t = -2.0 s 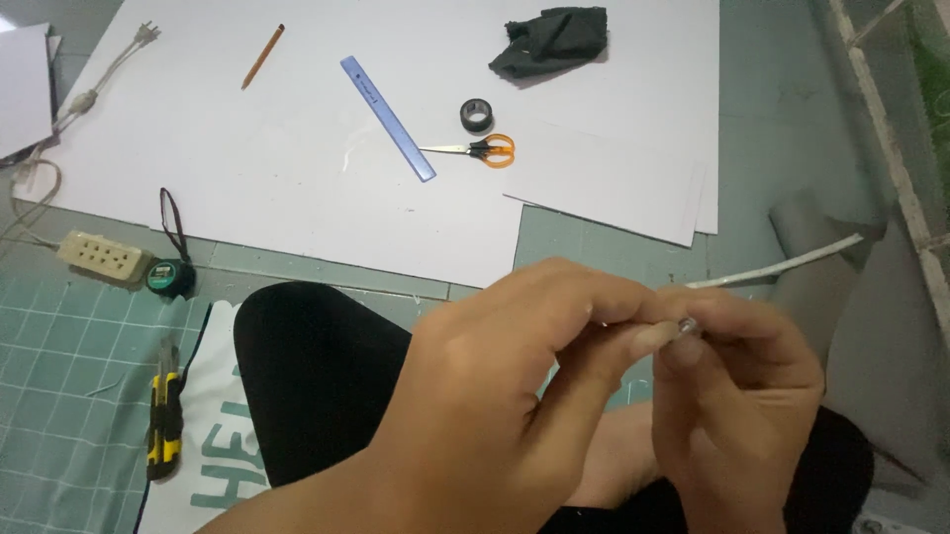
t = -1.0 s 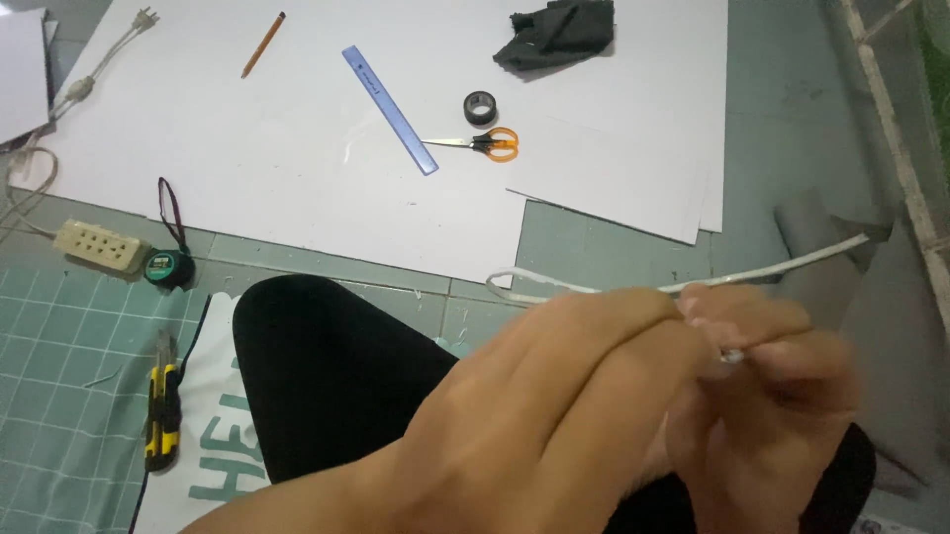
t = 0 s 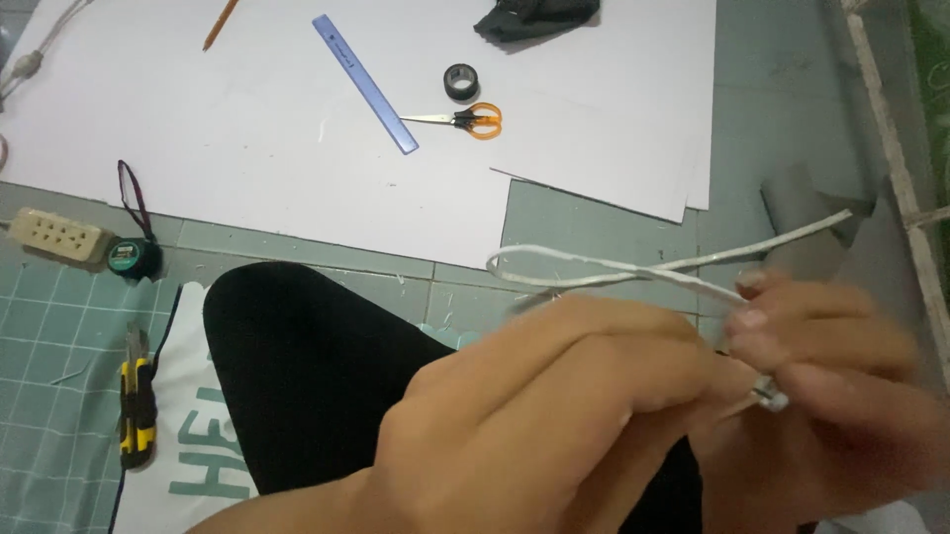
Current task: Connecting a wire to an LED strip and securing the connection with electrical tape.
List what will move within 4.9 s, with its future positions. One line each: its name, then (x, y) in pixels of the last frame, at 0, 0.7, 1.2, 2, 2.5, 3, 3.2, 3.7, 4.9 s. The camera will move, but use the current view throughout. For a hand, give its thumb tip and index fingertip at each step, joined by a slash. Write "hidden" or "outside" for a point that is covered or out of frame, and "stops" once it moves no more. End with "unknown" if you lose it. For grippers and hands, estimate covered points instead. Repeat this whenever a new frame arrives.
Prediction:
white LED strip with pin connector: (594, 279) (590, 279) (599, 277) (655, 273) (649, 280) (739, 261) (733, 261) (743, 250) (762, 253)
left hand: (665, 380)/(695, 370) (715, 416)/(729, 390) (733, 395)/(746, 376) (725, 391)/(726, 365) (710, 405)/(726, 370) (678, 323)/(718, 315) (696, 339)/(705, 318) (665, 343)/(677, 326) (668, 347)/(685, 337)
right hand: (734, 379)/(824, 379) (718, 387)/(787, 361) (685, 399)/(780, 359) (733, 371)/(765, 364) (682, 414)/(757, 375) (716, 338)/(746, 294) (719, 347)/(742, 300) (759, 376)/(753, 328) (738, 382)/(720, 345)

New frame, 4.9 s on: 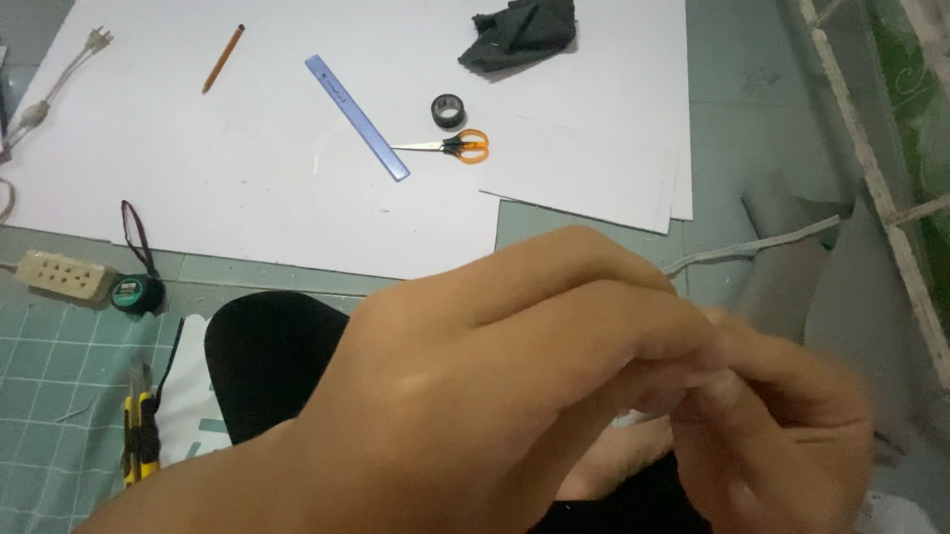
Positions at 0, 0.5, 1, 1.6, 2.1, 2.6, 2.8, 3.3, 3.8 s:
white LED strip with pin connector: (698, 258) (700, 256) (701, 256) (694, 258) (612, 421) (587, 409) (584, 406) (527, 383) (498, 386)
left hand: (609, 349)/(622, 338) (613, 348)/(628, 343) (614, 350)/(627, 350) (617, 345)/(633, 345) (629, 317)/(647, 321) (619, 294)/(632, 283) (612, 302)/(623, 292) (528, 196)/(576, 181) (503, 247)/(533, 244)
right hand: (698, 380)/(676, 346) (710, 379)/(682, 329) (715, 375)/(682, 337) (702, 354)/(667, 333) (675, 338)/(642, 306) (655, 327)/(617, 303) (649, 319)/(613, 303) (620, 245)/(580, 237) (568, 307)/(544, 262)

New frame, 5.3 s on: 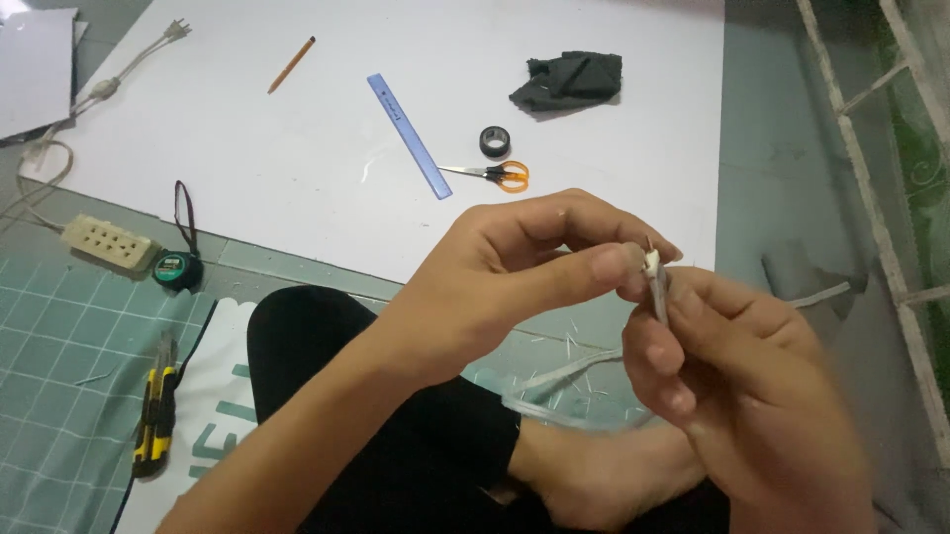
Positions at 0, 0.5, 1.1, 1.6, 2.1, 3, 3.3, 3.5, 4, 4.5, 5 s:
white LED strip with pin connector: (542, 412) (488, 377) (389, 368) (383, 354) (446, 364) (436, 345) (438, 344) (432, 337) (552, 321) (596, 359) (586, 359)
black electrical tape roll: (494, 141) (494, 141) (494, 141) (494, 141) (494, 141) (494, 141) (501, 132) (477, 118) (583, 281) (616, 305) (623, 307)
left hand: (613, 267)/(650, 259) (496, 252)/(514, 226) (345, 232)/(363, 239) (338, 226)/(354, 236) (362, 139)/(390, 151) (363, 133)/(371, 141) (386, 134)/(385, 134) (390, 128)/(397, 131) (588, 312)/(591, 239) (623, 347)/(617, 266) (616, 318)/(618, 287)
right hand: (684, 293)/(634, 299) (555, 252)/(518, 248) (386, 258)/(374, 249) (376, 255)/(366, 243) (436, 172)/(432, 172) (494, 142)/(494, 133) (498, 146)/(502, 129) (479, 133)/(491, 105) (581, 323)/(592, 277) (617, 328)/(612, 315) (611, 329)/(609, 315)

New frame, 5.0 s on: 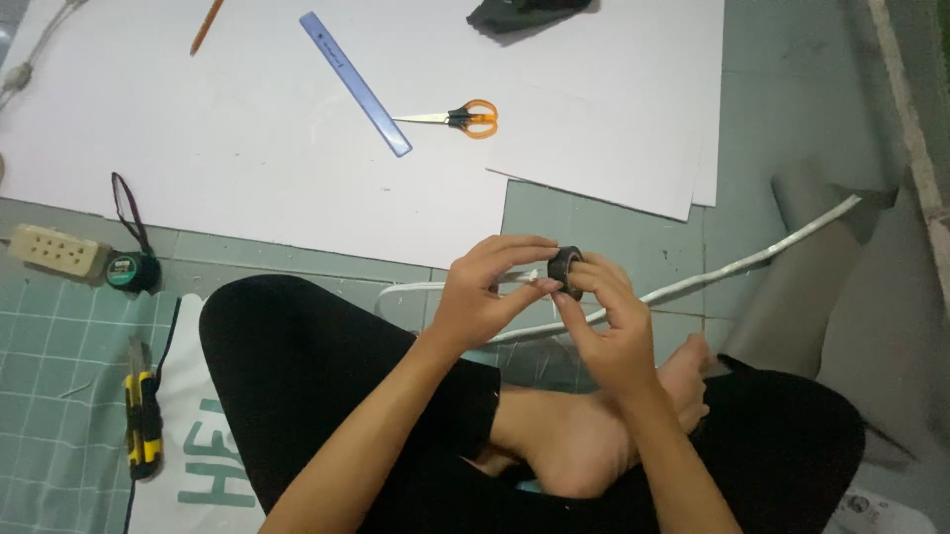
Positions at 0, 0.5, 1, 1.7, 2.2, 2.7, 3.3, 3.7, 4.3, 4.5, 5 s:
left hand: (557, 285)/(556, 251) (546, 272)/(553, 257) (543, 283)/(551, 261) (533, 284)/(548, 268) (527, 281)/(528, 256) (523, 284)/(540, 259) (535, 277)/(550, 258) (532, 282)/(544, 251) (535, 270)/(538, 259) (536, 279)/(543, 262) (523, 269)/(530, 239)

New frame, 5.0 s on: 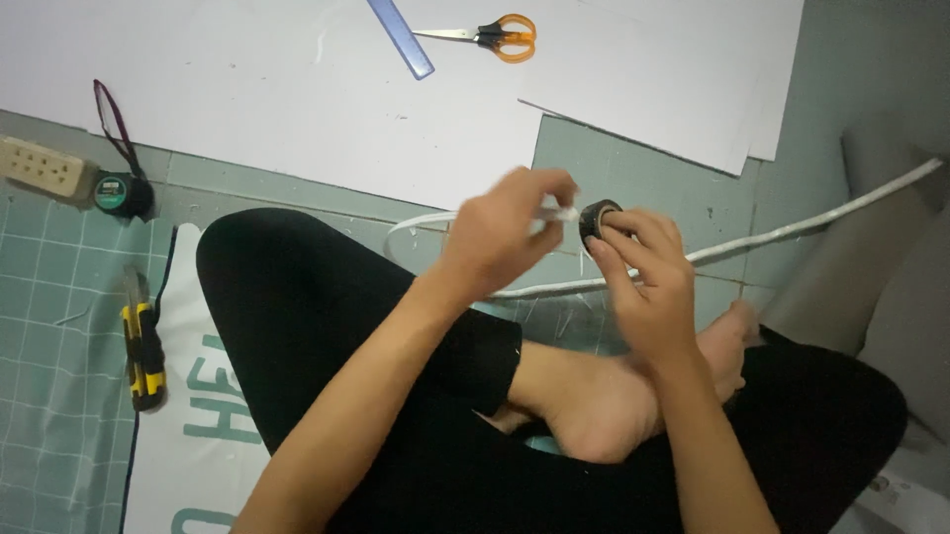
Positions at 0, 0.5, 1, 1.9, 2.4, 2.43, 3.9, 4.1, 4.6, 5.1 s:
black electrical tape roll: (600, 224) (594, 229) (594, 231) (594, 243) (583, 243) (583, 243) (584, 236) (581, 235) (569, 239) (586, 231)
left hand: (556, 216)/(569, 182) (560, 228)/(575, 208) (567, 218)/(575, 197) (578, 225)/(582, 206) (555, 203)/(573, 176) (556, 202)/(572, 172) (591, 241)/(591, 200) (587, 230)/(585, 201) (498, 131)/(496, 129) (582, 224)/(578, 210)
right hand: (592, 242)/(591, 230) (594, 245)/(587, 233) (592, 242)/(581, 234) (609, 243)/(585, 242) (601, 251)/(579, 248) (602, 250)/(579, 247) (595, 257)/(582, 246) (591, 257)/(578, 246) (579, 268)/(565, 253) (592, 256)/(579, 242)

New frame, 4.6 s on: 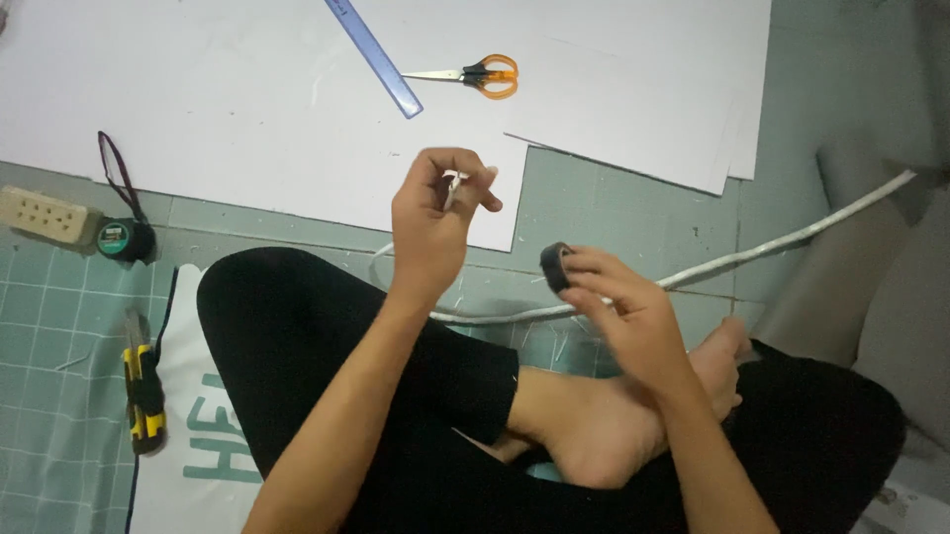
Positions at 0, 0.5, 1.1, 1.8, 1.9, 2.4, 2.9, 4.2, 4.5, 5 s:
white LED strip with pin connector: (525, 316) (539, 316) (540, 318) (532, 317) (533, 318) (528, 322) (532, 323) (548, 316) (555, 313) (560, 307)
black electrical tape roll: (555, 267) (570, 259) (567, 269) (568, 279) (571, 282) (583, 288) (586, 293) (612, 292) (629, 286) (633, 286)
left hand: (484, 171)/(482, 170) (565, 253)/(560, 240) (554, 244)/(557, 243) (555, 243)/(556, 251) (556, 245)/(558, 248) (511, 218)/(550, 232) (557, 260)/(556, 244) (565, 264)/(568, 245) (574, 273)/(574, 255) (573, 276)/(579, 262)
right hand: (565, 293)/(552, 280) (577, 282)/(564, 269) (564, 297)/(565, 281) (562, 301)/(570, 248) (566, 300)/(567, 255) (593, 274)/(570, 257) (596, 280)/(571, 254) (609, 264)/(588, 250) (610, 268)/(616, 248) (597, 271)/(625, 246)

